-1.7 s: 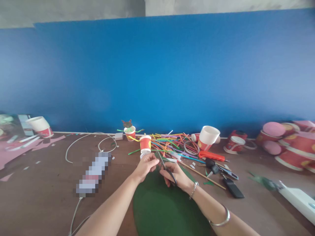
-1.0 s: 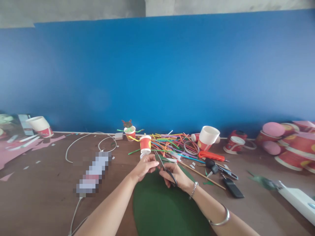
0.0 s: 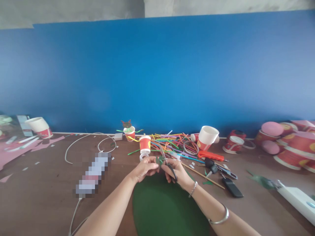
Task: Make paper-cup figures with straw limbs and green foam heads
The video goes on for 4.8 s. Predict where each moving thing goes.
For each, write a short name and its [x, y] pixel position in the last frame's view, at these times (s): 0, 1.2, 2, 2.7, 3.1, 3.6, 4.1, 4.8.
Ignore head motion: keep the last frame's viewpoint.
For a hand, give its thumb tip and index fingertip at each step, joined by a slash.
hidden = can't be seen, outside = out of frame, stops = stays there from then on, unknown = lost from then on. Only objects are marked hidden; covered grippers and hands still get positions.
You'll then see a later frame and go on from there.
left hand: [159, 166]/[156, 168] [158, 155]/[155, 160] [159, 157]/[155, 162] stops

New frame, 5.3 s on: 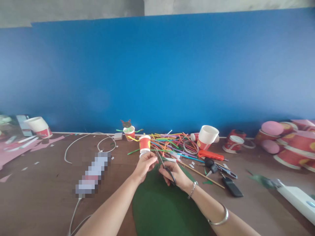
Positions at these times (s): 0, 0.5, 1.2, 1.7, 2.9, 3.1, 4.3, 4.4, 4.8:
black-handled scissors: [164, 167] [164, 167] [163, 168] [163, 168] [174, 158] [172, 159] [174, 164] stops
small green foam cutout: [157, 161] [157, 161] [157, 161] [156, 161] [160, 162] [163, 166] [158, 180] stops
left hand: [159, 157]/[155, 161] [159, 157]/[156, 162] [158, 159]/[155, 162] [157, 159]/[154, 162] [157, 163]/[158, 160] [160, 166]/[162, 162] [146, 156]/[150, 153] stops
right hand: [158, 169]/[162, 173] [158, 170]/[162, 174] [158, 170]/[162, 173] [158, 170]/[162, 175] [172, 161]/[172, 156] [170, 163]/[170, 156] [184, 173]/[179, 171] [182, 172]/[176, 169] [159, 181]/[154, 172]

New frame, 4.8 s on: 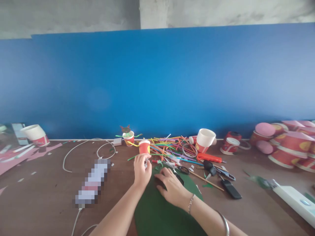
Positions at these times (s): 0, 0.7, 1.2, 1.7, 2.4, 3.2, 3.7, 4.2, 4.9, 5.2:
small green foam cutout: [160, 184] [162, 183] [161, 185] [165, 178] [161, 170] [153, 166] [151, 165] [154, 169] [151, 167] [149, 166]
thin roll of tape: [190, 151] [190, 151] [190, 151] [190, 151] [190, 151] [190, 151] [182, 148] [165, 157] [163, 159] [161, 160]
left hand: [147, 161]/[151, 158] [146, 164]/[150, 162] [147, 163]/[152, 161] [149, 163]/[153, 162] [158, 170]/[159, 172] [151, 165]/[155, 156] [155, 161]/[158, 163] [158, 167]/[159, 156] [158, 166]/[156, 155] [156, 163]/[153, 154]
right hand: [159, 187]/[154, 177] [164, 184]/[156, 180] [160, 192]/[157, 181] [161, 178]/[160, 178] [165, 173]/[164, 173] [183, 159]/[179, 154] [181, 152]/[180, 153] [165, 168]/[162, 167] [161, 172]/[158, 173] [160, 171]/[158, 173]

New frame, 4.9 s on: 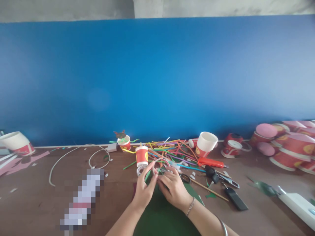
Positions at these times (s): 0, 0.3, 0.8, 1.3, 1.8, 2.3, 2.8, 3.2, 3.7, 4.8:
small green foam cutout: [149, 176] [147, 175] [145, 174] [143, 172] [142, 172] [145, 173] [150, 177] [149, 178] [152, 178] [156, 182]
thin roll of tape: [161, 168] [160, 169] [161, 173] [158, 174] [156, 173] [160, 172] [164, 170] [163, 170] [159, 164] [166, 166]
left hand: [157, 175]/[154, 162] [154, 172]/[151, 161] [154, 171]/[153, 164] [152, 171]/[151, 163] [150, 169]/[150, 161] [155, 172]/[153, 164] [158, 175]/[159, 168] [155, 175]/[160, 168] [158, 175]/[159, 175] [160, 180]/[164, 174]
right hand: [160, 181]/[157, 183] [159, 181]/[157, 183] [159, 181]/[164, 188] [158, 183]/[163, 190] [158, 184]/[160, 189] [162, 181]/[162, 189] [161, 178]/[161, 185] [163, 179]/[162, 186] [168, 178]/[165, 170] [165, 177]/[160, 176]

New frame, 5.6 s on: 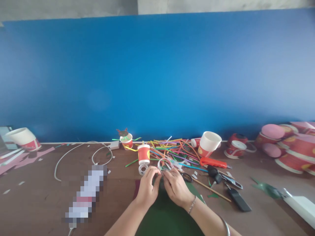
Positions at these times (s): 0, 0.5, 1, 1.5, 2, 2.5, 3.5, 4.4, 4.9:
small green foam cutout: [155, 178] [155, 178] [148, 173] [150, 175] [151, 174] [151, 172] [144, 161] [152, 165] [153, 166]
thin roll of tape: [165, 167] [165, 167] [182, 157] [185, 157] [190, 148] [192, 156] stops
red paper cup with yellow and blue straw arms: [144, 154] [144, 154] [144, 154] [144, 154] [144, 154] [144, 154] [154, 176] [158, 177] [158, 178]
left hand: [159, 175]/[161, 177] [159, 176]/[161, 179] [153, 168]/[155, 170] [157, 171]/[159, 174] [157, 171]/[157, 174] [156, 169]/[157, 166] [153, 159]/[152, 155] [158, 164]/[160, 164] [159, 165]/[161, 167]
right hand: [165, 177]/[162, 181] [165, 178]/[161, 183] [177, 164]/[172, 160] [178, 163]/[182, 154] [184, 158]/[182, 153] [161, 165]/[158, 168] [161, 171]/[155, 161] [163, 163]/[162, 168] [165, 163]/[163, 168]

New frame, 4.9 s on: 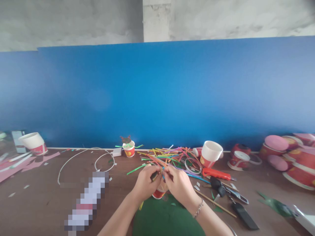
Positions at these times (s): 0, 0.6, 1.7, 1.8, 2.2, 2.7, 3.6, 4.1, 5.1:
red paper cup with yellow and blue straw arms: [159, 187] [165, 191] [163, 189] [162, 186] [164, 183] [164, 186] [165, 191] [165, 195] [164, 188]
right hand: [166, 172]/[164, 178] [171, 176]/[164, 166] [168, 169]/[166, 171] [168, 170]/[165, 173] [167, 169]/[165, 175] [169, 172]/[167, 178] [169, 171]/[168, 174] [167, 171]/[164, 170] [167, 171]/[165, 176]

